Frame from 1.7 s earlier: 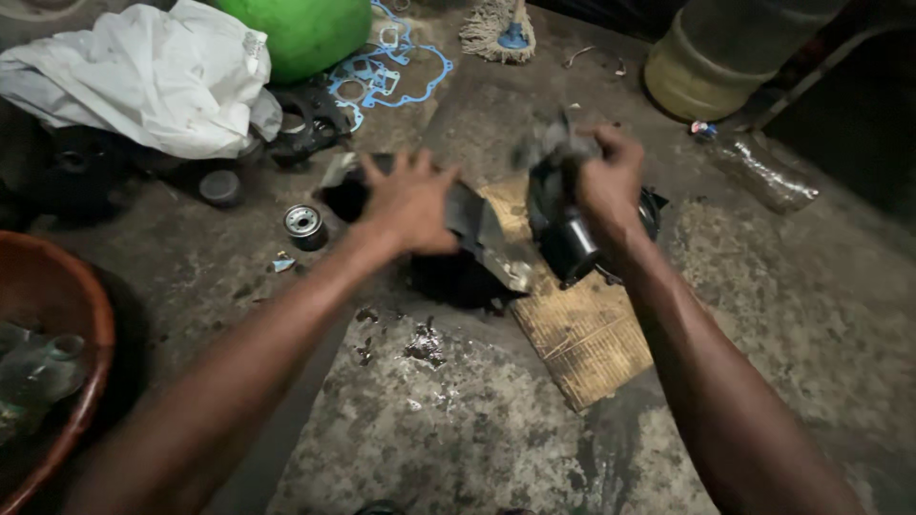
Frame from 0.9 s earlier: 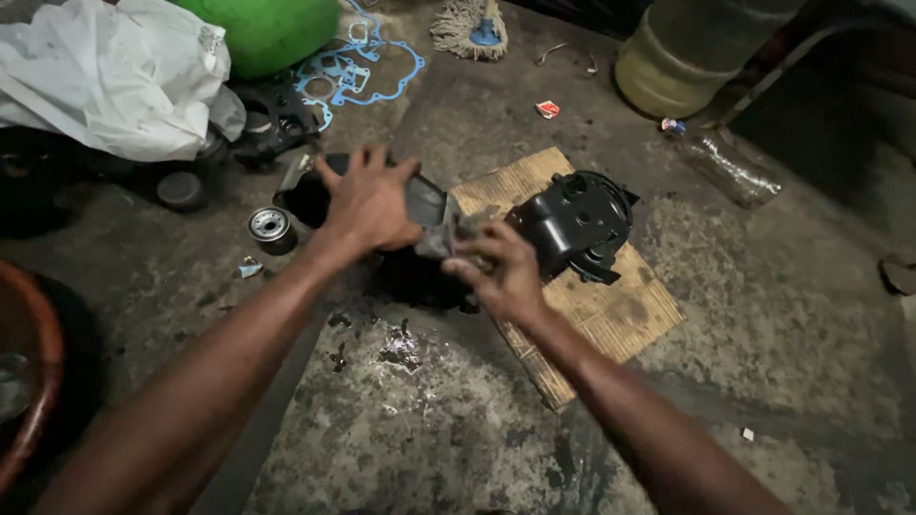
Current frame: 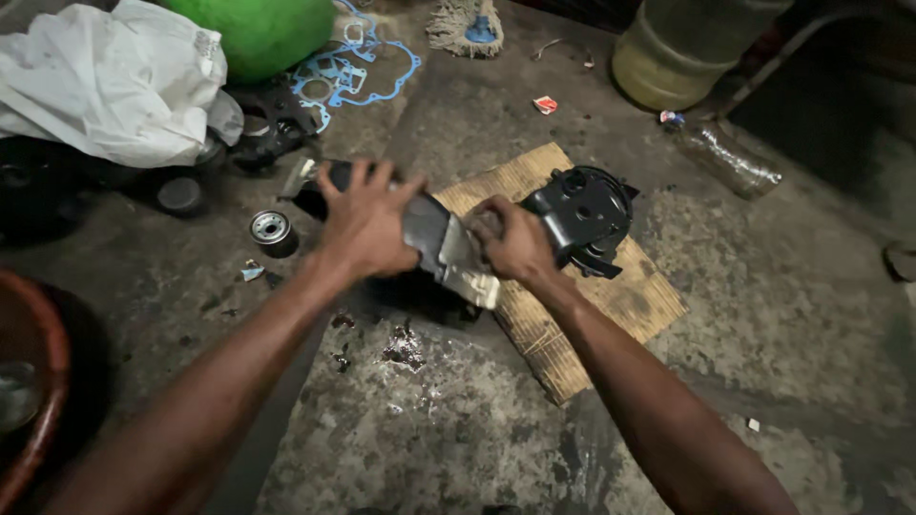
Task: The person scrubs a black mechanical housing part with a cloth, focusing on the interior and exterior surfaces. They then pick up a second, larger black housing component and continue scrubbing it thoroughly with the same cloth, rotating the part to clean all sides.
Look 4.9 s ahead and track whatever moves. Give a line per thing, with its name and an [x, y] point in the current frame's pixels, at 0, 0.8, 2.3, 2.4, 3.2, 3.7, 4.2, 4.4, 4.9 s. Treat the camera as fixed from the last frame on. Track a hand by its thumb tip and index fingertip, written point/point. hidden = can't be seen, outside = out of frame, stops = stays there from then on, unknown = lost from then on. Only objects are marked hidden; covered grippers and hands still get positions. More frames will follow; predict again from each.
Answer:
large black housing with round grille: [421, 240] [431, 237] [439, 245] [444, 247] [416, 235] [440, 211] [407, 240] [426, 218] [432, 240]
grey cloth: [481, 232] [504, 257] [498, 284] [501, 286] [561, 232] [536, 208] [442, 225] [484, 224] [442, 201]
left hand: [407, 258]/[421, 182] [418, 236]/[420, 165] [426, 261]/[444, 189] [429, 264]/[447, 191] [397, 225]/[399, 160] [384, 181]/[384, 140] [369, 186]/[382, 185] [373, 195]/[371, 190] [371, 188]/[356, 178]
right hand: [474, 216]/[483, 204] [512, 228]/[513, 212] [484, 207]/[468, 211] [483, 206]/[467, 210] [566, 191]/[571, 201] [519, 225]/[530, 203] [425, 251]/[447, 191] [448, 207]/[470, 176] [444, 217]/[441, 181]

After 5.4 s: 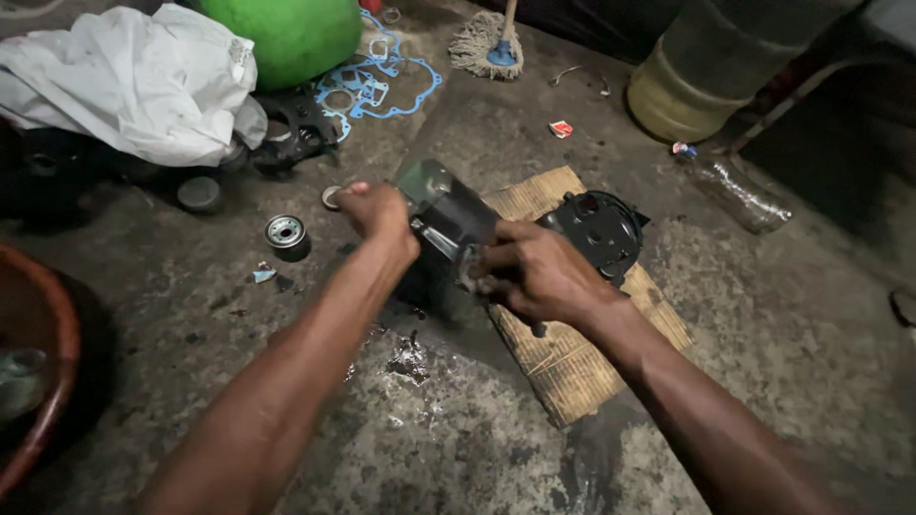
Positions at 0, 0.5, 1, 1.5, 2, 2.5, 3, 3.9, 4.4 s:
large black housing with round grille: [444, 236] [443, 236] [445, 229] [452, 228] [449, 222] [459, 217] [450, 215] stops
grey cloth: [475, 267] [465, 261] [466, 248] [481, 268] [472, 260] [542, 238] [488, 241] [507, 276] [514, 275]
left hand: [386, 193]/[365, 184] [395, 194]/[371, 184] [388, 182]/[370, 175] [389, 177]/[369, 175] [386, 169]/[369, 169] [373, 163]/[368, 168] [381, 170]/[375, 173] [381, 165]/[357, 167] [376, 168]/[349, 169]
right hand: [484, 282]/[472, 265] [491, 277]/[472, 265] [467, 260]/[460, 243] [488, 268]/[479, 253] [487, 264]/[464, 249] [522, 209]/[516, 198] [469, 228]/[471, 214] [490, 279]/[490, 247] [504, 230]/[506, 217]

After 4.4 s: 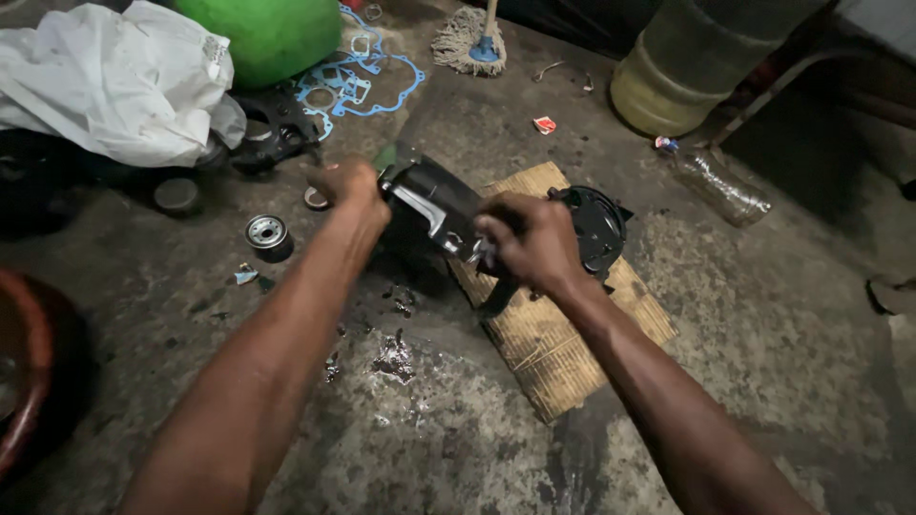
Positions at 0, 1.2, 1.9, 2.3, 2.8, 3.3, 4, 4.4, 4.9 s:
large black housing with round grille: [432, 215] [443, 208] [431, 220] [417, 211] [421, 198] [417, 218] [416, 208] [433, 249] [507, 347]
grey cloth: [495, 272] [471, 235] [484, 283] [458, 224] [498, 298] [445, 244] [483, 166] [477, 126] [474, 223]
left hand: [355, 165]/[327, 167] [369, 144]/[352, 144] [353, 154]/[345, 151] [355, 156]/[349, 150] [349, 144]/[352, 136] [373, 157]/[352, 145] [355, 136]/[358, 141] [363, 180]/[364, 199] [373, 220]/[393, 248]
right hand: [484, 227]/[486, 213] [455, 251]/[464, 252] [484, 244]/[488, 240] [455, 213]/[459, 195] [523, 298]/[508, 285] [447, 252]/[450, 234] [482, 168]/[499, 143] [466, 168]/[474, 121] [477, 234]/[473, 218]

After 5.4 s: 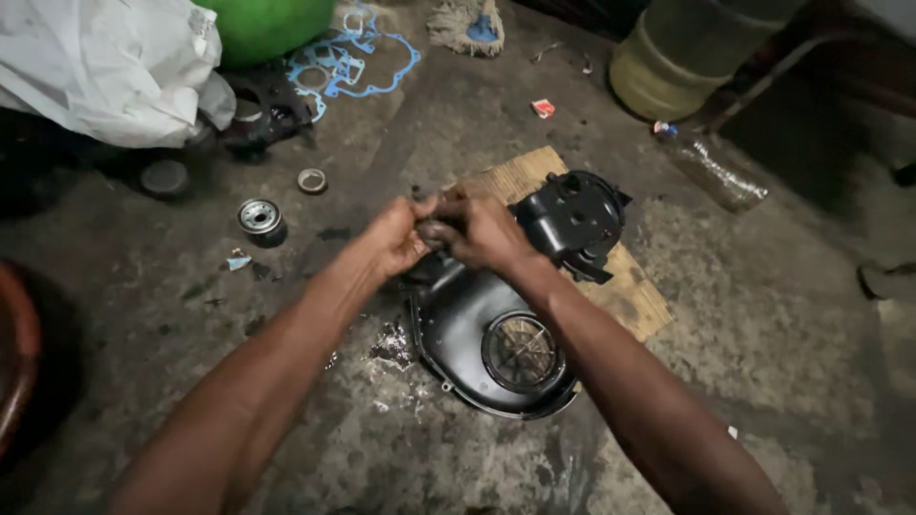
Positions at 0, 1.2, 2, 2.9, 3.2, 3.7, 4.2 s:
large black housing with round grille: [484, 326] [461, 277] [455, 227] [439, 230] [436, 209] [481, 205] [487, 186]
grey cloth: [441, 229] [454, 245] [405, 267] [425, 275] [500, 215] [489, 245] [506, 222]
left hand: [430, 196]/[442, 199] [446, 177]/[435, 209] [420, 179]/[396, 214] [403, 174]/[380, 212] [416, 159]/[385, 190] [506, 164]/[464, 174] [490, 158]/[460, 172]
right hand: [435, 230]/[429, 211] [456, 237]/[455, 219] [418, 262]/[411, 241] [428, 302]/[423, 290] [511, 249]/[503, 233] [465, 283]/[463, 263] [494, 257]/[488, 237]

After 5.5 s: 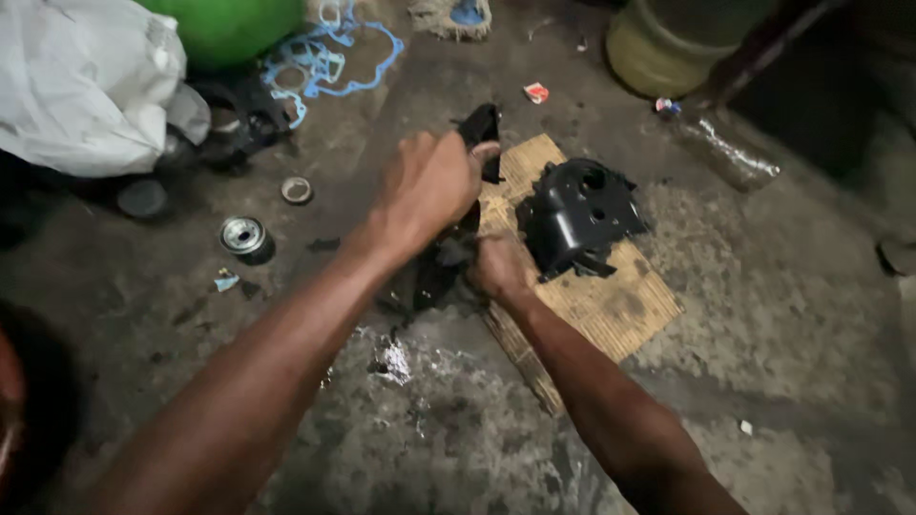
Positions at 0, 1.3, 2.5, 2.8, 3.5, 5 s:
large black housing with round grille: [458, 222] [435, 258] [444, 243] [430, 266] [437, 268] [450, 228]
grey cloth: [458, 253] [456, 265] [448, 314] [446, 276] [453, 291] hidden
left hand: [494, 143]/[459, 157] [493, 155]/[455, 177] [481, 152]/[447, 174] [490, 158]/[458, 184] [498, 160]/[459, 185] [484, 153]/[448, 176]
right hand: [469, 261]/[468, 249] [458, 270]/[459, 248] [439, 278]/[441, 274] [455, 259]/[457, 246] [458, 269]/[457, 261] [437, 224]/[426, 210]

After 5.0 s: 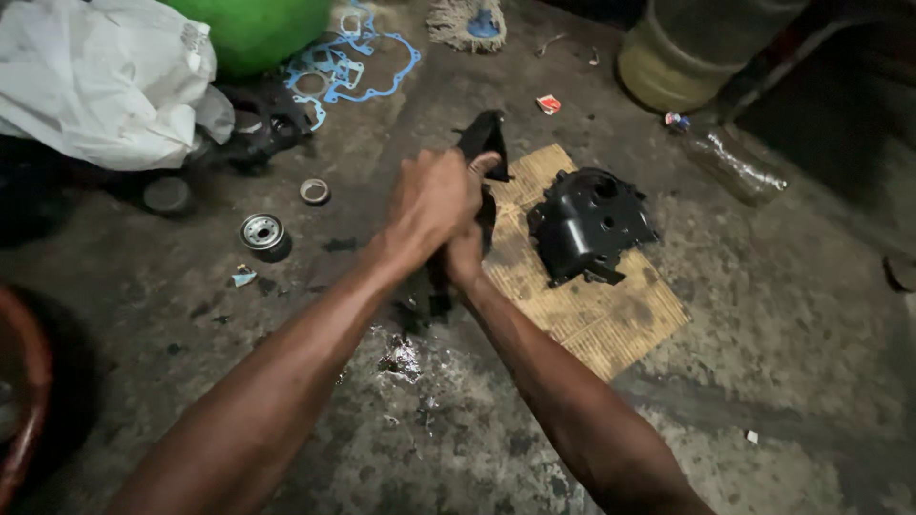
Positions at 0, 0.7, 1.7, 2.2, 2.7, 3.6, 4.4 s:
large black housing with round grille: [461, 226] [453, 247] [468, 238] [451, 246] [454, 242] [454, 236] [453, 223]
grey cloth: hidden [474, 251] [439, 309] [485, 240] hidden hidden [430, 285]
left hand: [496, 155]/[460, 177] [506, 155]/[477, 174] [511, 152]/[477, 170] [512, 157]/[481, 168] [514, 153]/[480, 167] [502, 124]/[470, 156] [487, 125]/[453, 162]
right hand: [445, 225]/[434, 212] [469, 274]/[476, 250] [440, 301]/[438, 283] [482, 271]/[478, 247] [472, 211]/[473, 189] [474, 196]/[463, 194] [431, 280]/[424, 263]

